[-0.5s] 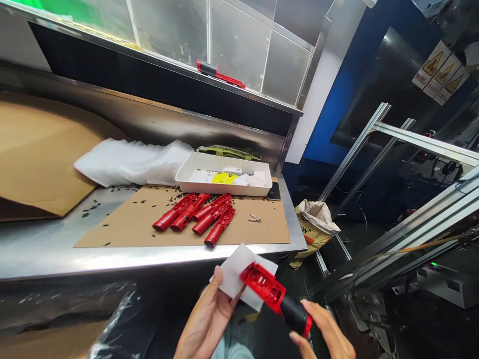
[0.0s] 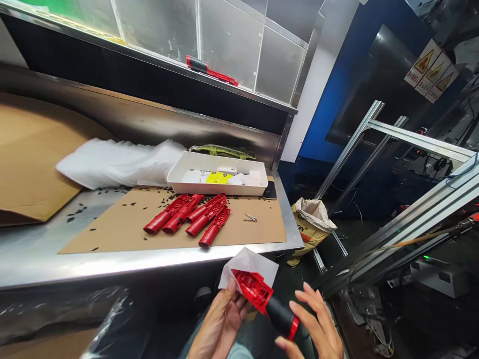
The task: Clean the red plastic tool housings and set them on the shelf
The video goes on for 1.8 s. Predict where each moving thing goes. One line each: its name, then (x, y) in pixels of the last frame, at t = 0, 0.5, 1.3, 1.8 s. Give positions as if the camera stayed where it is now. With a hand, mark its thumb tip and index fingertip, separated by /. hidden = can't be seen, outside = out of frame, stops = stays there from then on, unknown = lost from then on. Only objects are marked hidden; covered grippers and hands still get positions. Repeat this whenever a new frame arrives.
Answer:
red tool housing with black grip: (266, 302) (264, 311) (258, 317) (276, 321)
white foam pouch: (249, 269) (234, 279) (233, 284) (243, 296)
left hand: (240, 282)/(242, 278) (229, 287)/(238, 271) (233, 304)/(248, 285) (249, 309)/(259, 298)
right hand: (284, 333)/(290, 308) (278, 346)/(287, 315) outside/(274, 319) (264, 349)/(275, 312)

